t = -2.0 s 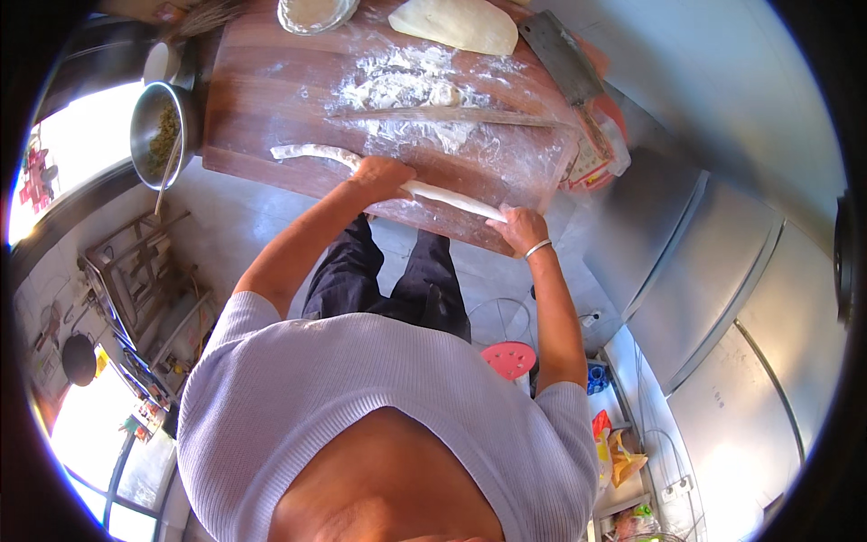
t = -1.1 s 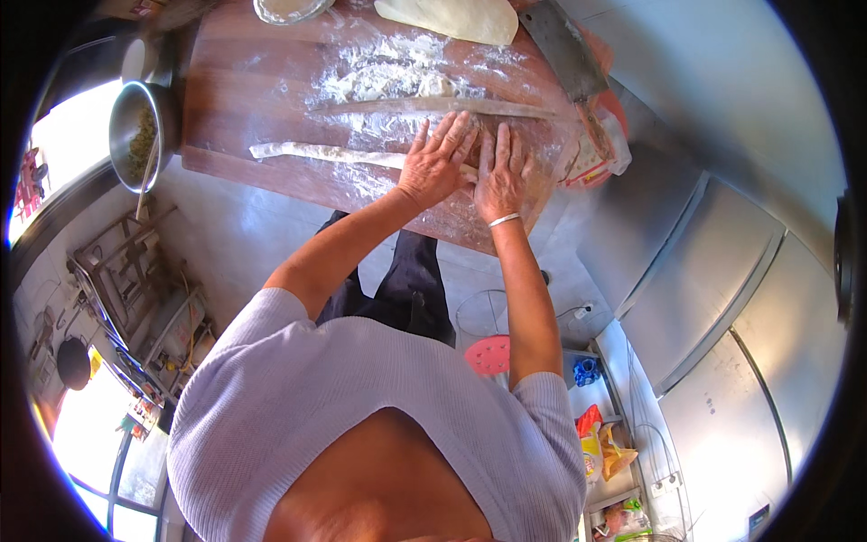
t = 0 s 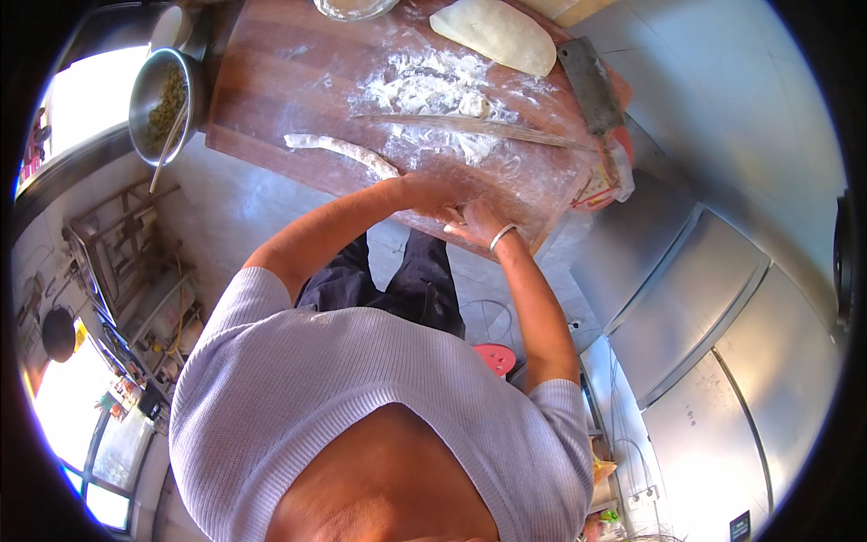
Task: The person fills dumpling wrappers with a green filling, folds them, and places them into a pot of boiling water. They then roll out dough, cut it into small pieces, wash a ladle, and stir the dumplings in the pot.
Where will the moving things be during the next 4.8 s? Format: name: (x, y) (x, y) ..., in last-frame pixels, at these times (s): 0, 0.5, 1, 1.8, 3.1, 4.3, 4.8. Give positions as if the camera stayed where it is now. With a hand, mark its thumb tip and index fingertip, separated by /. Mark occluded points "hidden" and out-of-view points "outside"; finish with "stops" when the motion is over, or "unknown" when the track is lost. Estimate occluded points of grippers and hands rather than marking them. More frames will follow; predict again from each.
long dough rope: (386, 169) (406, 178) (428, 190) (403, 176) (379, 160) (381, 126) (388, 130)
left hand: (461, 222)/(452, 211) (438, 200)/(428, 188) (420, 207)/(430, 178) (443, 236)/(459, 190) (326, 182)/(328, 135) (277, 106)/(285, 88) (438, 177)/(455, 157)
right hand: (448, 224)/(463, 217) (489, 226)/(506, 224) (500, 239)/(523, 219) (473, 237)/(500, 200) (361, 204)/(380, 159) (468, 188)/(481, 173) (554, 184)/(566, 173)

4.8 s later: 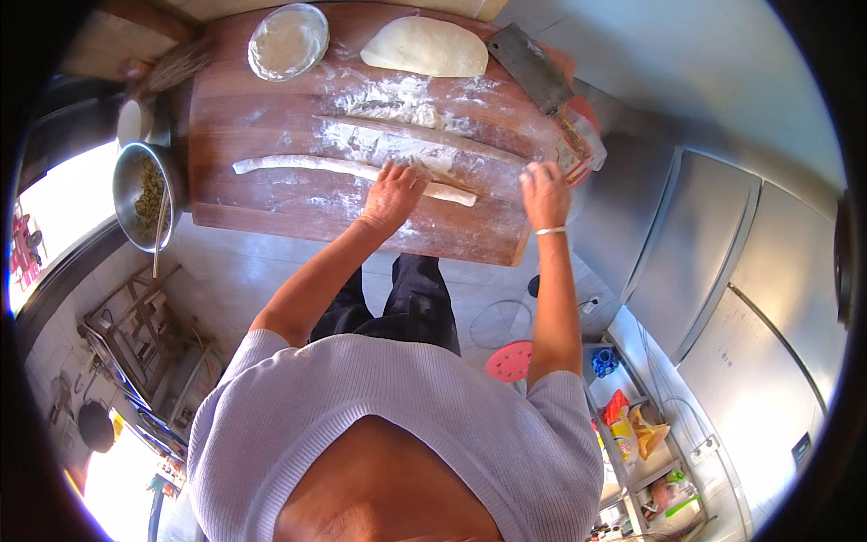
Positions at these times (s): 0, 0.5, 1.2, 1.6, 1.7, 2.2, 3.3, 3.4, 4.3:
long dough rope: (355, 168) (360, 170) (360, 170) (362, 169) (362, 169) (356, 170) (346, 166) (347, 166) (336, 163)
steel cleaver: (535, 75) (541, 81) (464, 225) (466, 229) (465, 228) (469, 222) (444, 229) (442, 229) (427, 219)
left hand: (413, 199)/(423, 176) (447, 192)/(449, 181) (440, 199)/(445, 189) (445, 200)/(449, 195) (447, 200)/(448, 195) (435, 195)/(441, 180) (424, 196)/(431, 190) (424, 197)/(430, 191) (420, 182)/(418, 170)
right hand: (524, 175)/(532, 161) (547, 127)/(562, 120) (454, 268)/(461, 259) (452, 271)/(458, 265) (450, 271)/(457, 267) (452, 260)/(454, 259) (437, 267)/(442, 266) (435, 269)/(439, 268) (419, 267)/(425, 267)

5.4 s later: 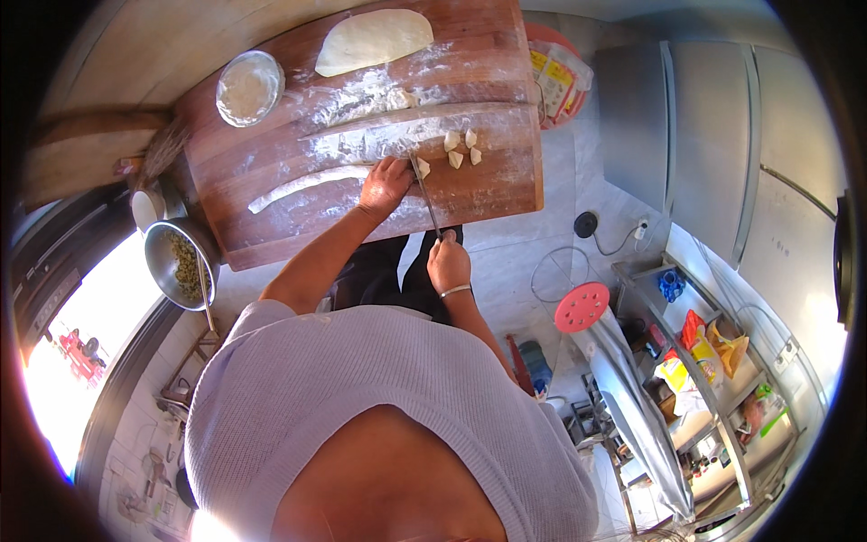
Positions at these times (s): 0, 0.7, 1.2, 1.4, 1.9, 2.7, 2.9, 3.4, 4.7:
long dough rope: (331, 175) (321, 177) (324, 177) (327, 177) (324, 179) (314, 181) stops
steel cleaver: (425, 195) (413, 193) (440, 177) (424, 192) (413, 189) (402, 178) (422, 173) (408, 195) (404, 179)
left hand: (407, 182)/(408, 176) (395, 166)/(393, 156) (390, 172)/(389, 157) (397, 167)/(398, 161) (394, 174)/(390, 164) (381, 165)/(378, 155) (379, 175)/(375, 160) (385, 173)/(382, 167) (374, 170)/(371, 159)
right hand: (436, 242)/(443, 242) (429, 241)/(436, 240) (441, 221)/(445, 223) (436, 233)/(442, 230) (429, 230)/(435, 231) (423, 219)/(431, 215) (429, 219)/(434, 216) (426, 238)/(434, 234) (424, 215)/(431, 215)

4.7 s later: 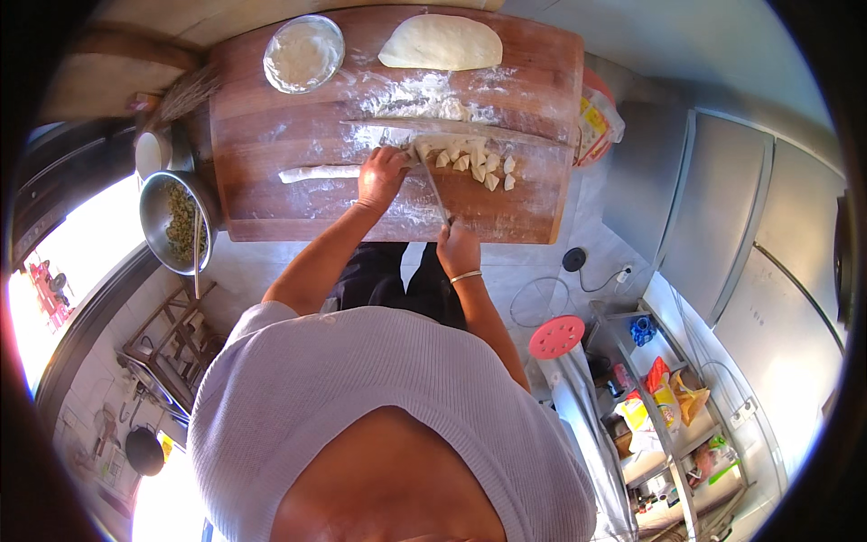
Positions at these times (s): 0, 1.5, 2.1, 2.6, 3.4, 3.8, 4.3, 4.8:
steel cleaver: (432, 186) (426, 196) (434, 179) (423, 202) (406, 191) (420, 181) (419, 200) (419, 188)
left hand: (404, 170)/(404, 159) (399, 163)/(396, 158) (391, 174)/(390, 161) (401, 180)/(399, 173) (383, 167)/(379, 153) (375, 183)/(370, 169) (390, 181)/(387, 175) (378, 177)/(371, 165)
right hand: (444, 225)/(450, 226) (439, 240)/(444, 239) (441, 224)/(446, 219) (436, 245)/(442, 242) (426, 235)/(434, 230) (433, 221)/(438, 215) (440, 241)/(446, 232) (436, 231)/(442, 227)

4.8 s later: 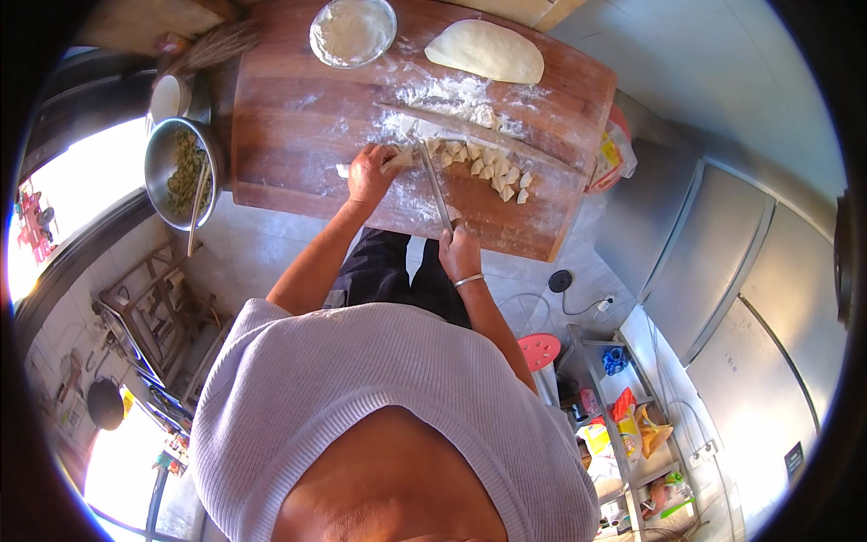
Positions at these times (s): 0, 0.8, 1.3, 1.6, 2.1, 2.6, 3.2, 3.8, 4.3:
long dough rope: (377, 164) (382, 165) (375, 175) (380, 163) (368, 168) (377, 175) (373, 179) stops
steel cleaver: (435, 186) (424, 174) (420, 196) (420, 178) (403, 186) (408, 196) (401, 200) (396, 198) (395, 193)
left hand: (396, 167)/(393, 154) (385, 174)/(383, 159) (395, 178)/(394, 170) (383, 169)/(377, 158) (376, 166)/(371, 161) (371, 187)/(369, 173) (376, 188)/(376, 178) (361, 179)/(353, 171) (364, 187)/(358, 176)
right hand: (444, 231)/(450, 227) (438, 216)/(444, 215) (439, 234)/(446, 229) (432, 220)/(438, 215) (429, 223)/(434, 222) (428, 230)/(435, 225) (436, 238)/(440, 234) (424, 234)/(430, 231) (422, 226)/(430, 228)

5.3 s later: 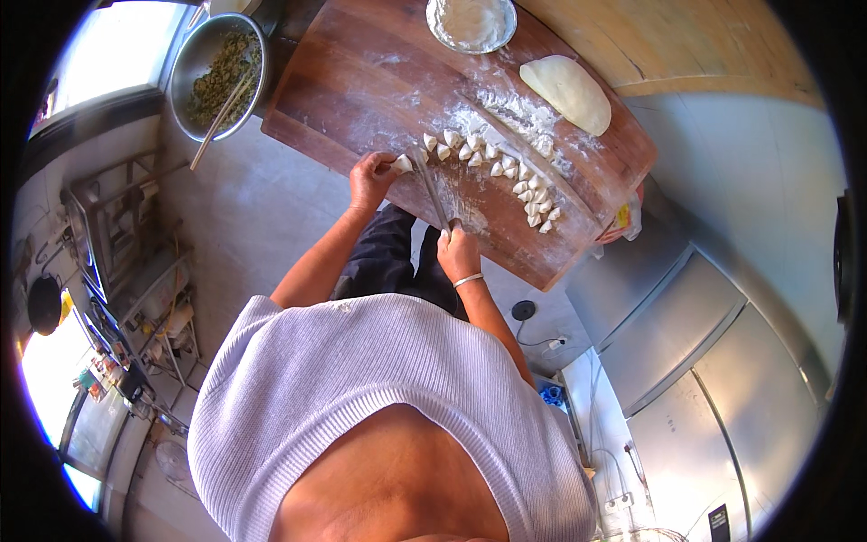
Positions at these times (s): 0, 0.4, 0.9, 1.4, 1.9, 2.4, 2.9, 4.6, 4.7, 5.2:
long dough rope: (400, 163) (385, 166) (401, 166) (462, 179) (465, 174) hidden hidden hidden hidden hidden
steel cleaver: (432, 191) (418, 197) (458, 180) (632, 176) (613, 142) hidden hidden hidden hidden hidden
left hand: (395, 170)/(392, 160) (394, 168)/(390, 163) (405, 175)/(397, 157) (463, 187)/(460, 178) (330, 296)/(322, 293) (324, 321)/(322, 318) (308, 324)/(312, 324) (183, 323)/(185, 324) (180, 325)/(182, 325) (170, 321)/(172, 320)
right hand: (442, 232)/(447, 232) (442, 235)/(446, 236) (462, 225)/(468, 230) (609, 212)/(628, 198) (599, 184)/(607, 172) (341, 174)/(340, 163) (222, 222)/(229, 216) unknown

